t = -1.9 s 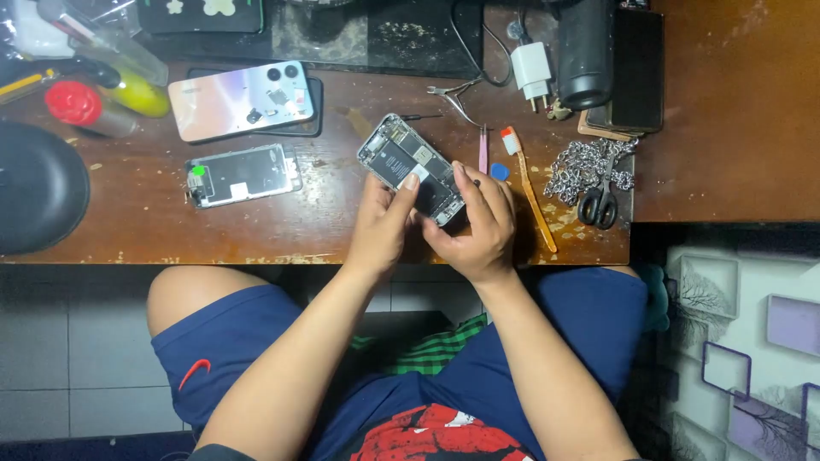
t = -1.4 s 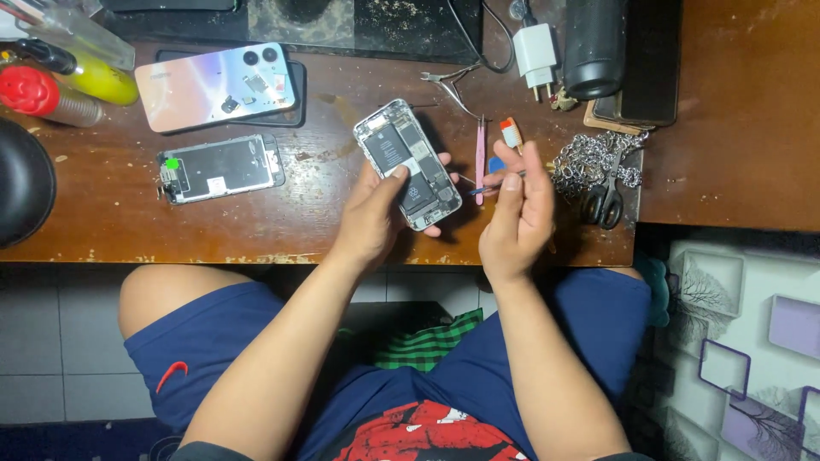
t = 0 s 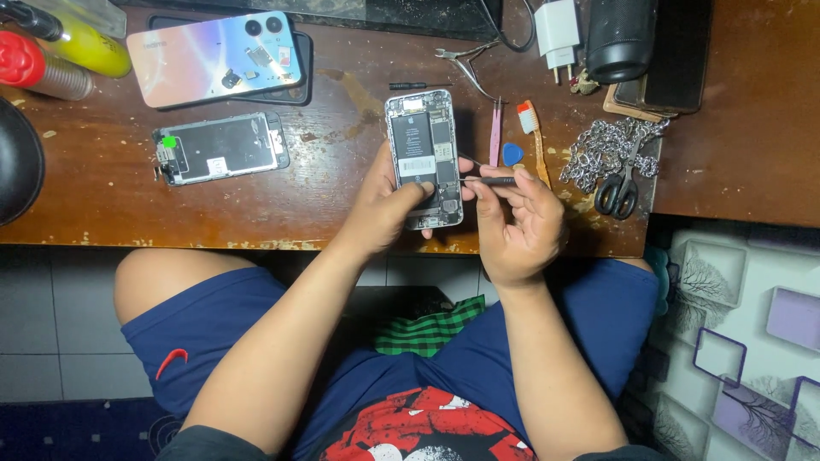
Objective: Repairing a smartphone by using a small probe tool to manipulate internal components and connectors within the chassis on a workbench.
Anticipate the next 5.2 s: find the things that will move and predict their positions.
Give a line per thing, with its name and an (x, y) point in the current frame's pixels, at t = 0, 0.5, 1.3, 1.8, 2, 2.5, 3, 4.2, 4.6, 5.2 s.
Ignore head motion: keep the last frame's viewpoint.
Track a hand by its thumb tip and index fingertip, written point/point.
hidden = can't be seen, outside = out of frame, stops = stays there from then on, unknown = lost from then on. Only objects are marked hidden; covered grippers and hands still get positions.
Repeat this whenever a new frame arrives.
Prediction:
small black precision screwdriver: (489, 181) (491, 179) (485, 181) (485, 171) (486, 177) (483, 173) (487, 171) (490, 166) (489, 163) (496, 162)
left hand: (429, 186)/(428, 143) (438, 189)/(431, 142) (452, 193)/(437, 137) (443, 190)/(425, 125) (441, 192)/(418, 123) (440, 187)/(408, 114) (441, 187)/(411, 116) (441, 189)/(408, 115) (440, 185)/(384, 101) (443, 191)/(429, 117)
right hand: (484, 187)/(524, 171) (483, 184)/(526, 166) (475, 181)/(496, 175) (496, 173)/(505, 158) (479, 175)/(498, 166) (481, 170)/(498, 158) (481, 170)/(494, 149) (483, 168)/(504, 146) (487, 169)/(523, 131) (490, 168)/(529, 133)

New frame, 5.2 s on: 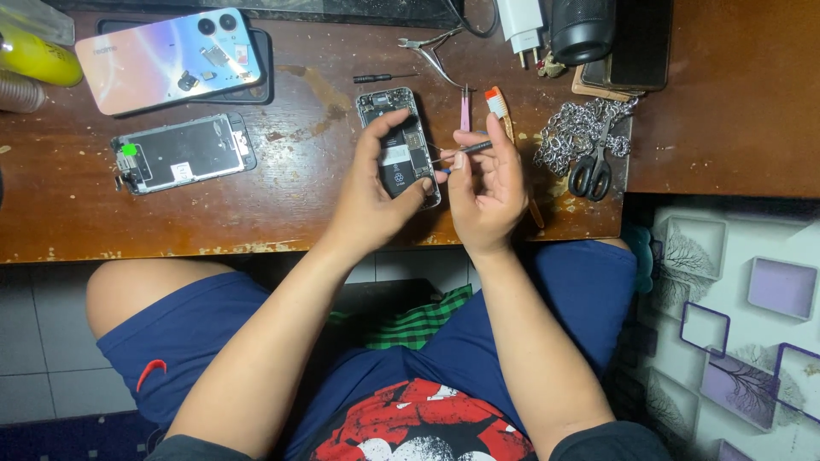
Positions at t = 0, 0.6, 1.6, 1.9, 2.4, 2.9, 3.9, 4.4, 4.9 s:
opened smartphone chassis: (398, 150) (402, 150) (383, 144) (385, 139) (417, 107) (417, 109) (421, 108) (422, 107) (412, 115)
small black precision screwdriver: (464, 151) (466, 156) (462, 172) hidden hidden hidden hidden hidden hidden
left hand: (414, 183)/(394, 109) (432, 182)/(417, 129) (390, 149)/(395, 144) (395, 150)/(398, 142) (150, 103)/(144, 101) (142, 82)/(139, 73) (151, 86)/(116, 59) (121, 84)/(131, 76) (400, 158)/(391, 116)
right hand: (458, 157)/(494, 119) (461, 161)/(494, 124) (453, 169)/(435, 158) (423, 178)/(427, 197) (459, 154)/(456, 178) (456, 153)/(451, 170) (461, 153)/(456, 169) (463, 155)/(455, 169) (462, 156)/(448, 182)

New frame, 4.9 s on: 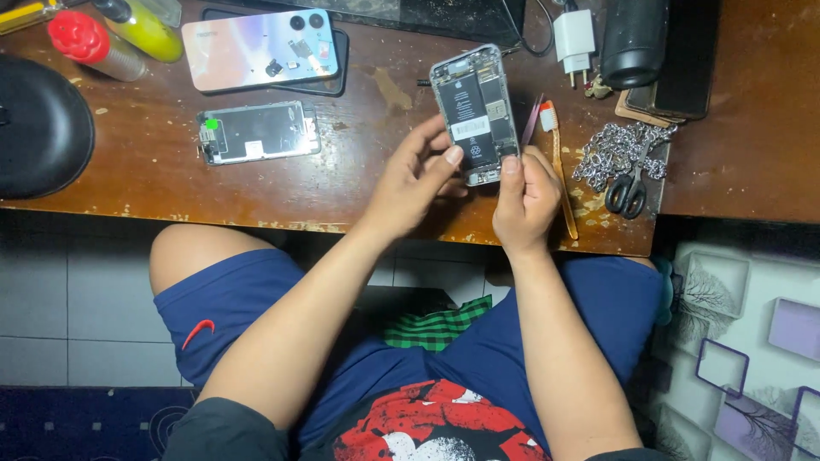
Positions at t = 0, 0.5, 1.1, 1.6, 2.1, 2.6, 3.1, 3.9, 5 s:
opened smartphone chassis: (474, 115) (439, 125) (436, 120) (445, 128) (440, 127) (438, 124) (439, 121) (444, 125) (445, 130)
small black precision screwdriver: hidden (507, 175) (511, 155) (501, 160) (502, 150) (501, 148) (495, 148) (497, 146) (496, 139)
left hand: (461, 151)/(452, 115) (435, 133)/(441, 119) (439, 143)/(437, 107) (457, 177)/(443, 104) (445, 175)/(424, 104) (456, 179)/(431, 101) (457, 177)/(430, 97) (459, 176)/(439, 97) (455, 176)/(433, 109)
right hand: (517, 156)/(498, 181) (530, 153)/(517, 132) (517, 161)/(545, 149) (503, 164)/(528, 156) (486, 154)/(523, 138) (491, 151)/(528, 133) (489, 151)/(521, 135) (493, 147)/(508, 139) (501, 141)/(506, 125)

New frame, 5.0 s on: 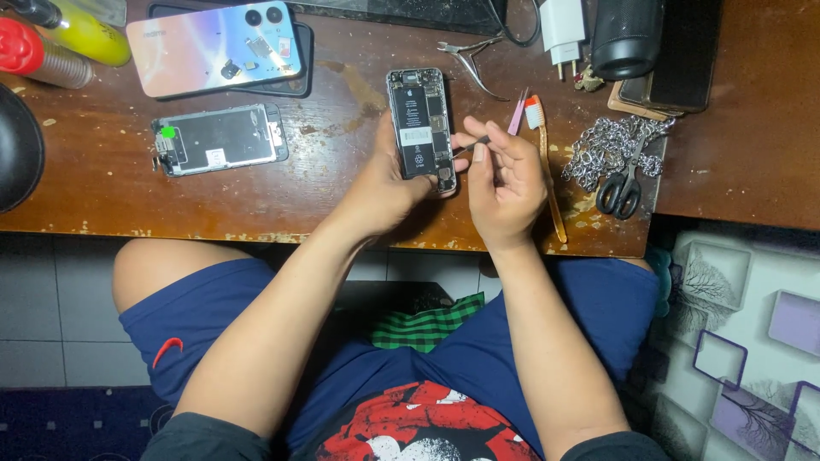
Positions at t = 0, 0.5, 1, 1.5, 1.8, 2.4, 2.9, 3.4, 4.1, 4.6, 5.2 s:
left hand: (433, 181)/(408, 108) (429, 178)/(407, 107) (432, 178)/(406, 107) (436, 178)/(409, 105) (427, 179)/(399, 107) (433, 177)/(384, 94) (451, 171)/(380, 87) (437, 175)/(429, 105) (441, 175)/(434, 110) stops
right hand: (479, 147)/(483, 129) (480, 148)/(479, 131) (460, 154)/(476, 141) (468, 149)/(476, 132) (481, 150)/(484, 122) (481, 148)/(501, 112) (476, 146)/(496, 114) (488, 143)/(513, 108) (484, 145)/(507, 111) (482, 146)/(503, 110) (482, 149)/(490, 132)

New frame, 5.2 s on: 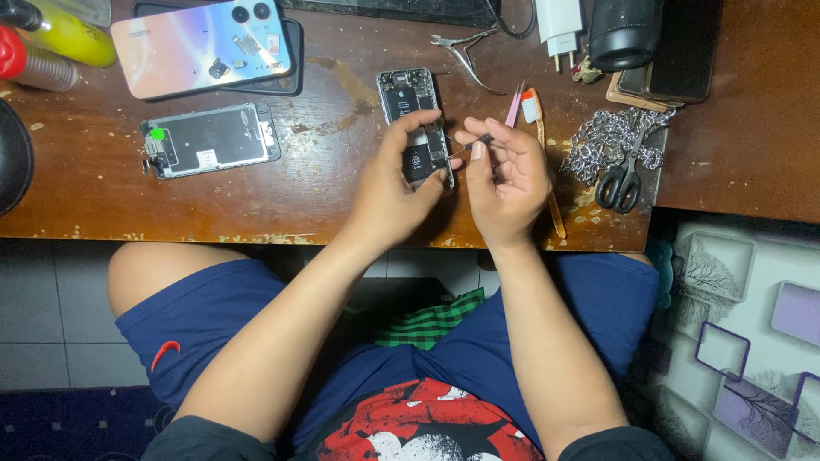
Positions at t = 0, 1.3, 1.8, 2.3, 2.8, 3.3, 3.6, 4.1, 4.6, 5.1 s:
small black precision screwdriver: (475, 142) (481, 141) (481, 142) (480, 141) (479, 143) (477, 148) (479, 143) (482, 154) (476, 165) (467, 167)
left hand: (437, 173)/(433, 110) (438, 173)/(432, 109) (437, 173)/(431, 109) (440, 173)/(430, 109) (437, 172)/(419, 92) (438, 175)/(418, 91) stops
right hand: (477, 145)/(486, 127) (480, 137)/(497, 111) (480, 137)/(497, 114) (478, 137)/(495, 114) (479, 144)/(490, 114) (472, 140)/(480, 118) (475, 145)/(483, 114) (482, 160)/(511, 127) (471, 167)/(505, 138) (465, 166)/(486, 140)

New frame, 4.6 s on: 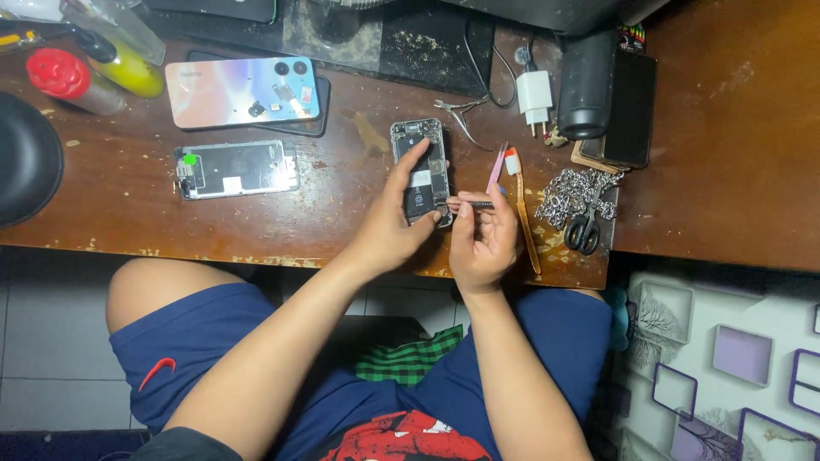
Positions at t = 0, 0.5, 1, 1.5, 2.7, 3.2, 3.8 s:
right hand: (467, 206)/(496, 184) (463, 204)/(483, 184) (462, 205)/(481, 182) (464, 203)/(484, 187) (452, 197)/(460, 178) (458, 201)/(467, 183) (466, 202)/(474, 172)

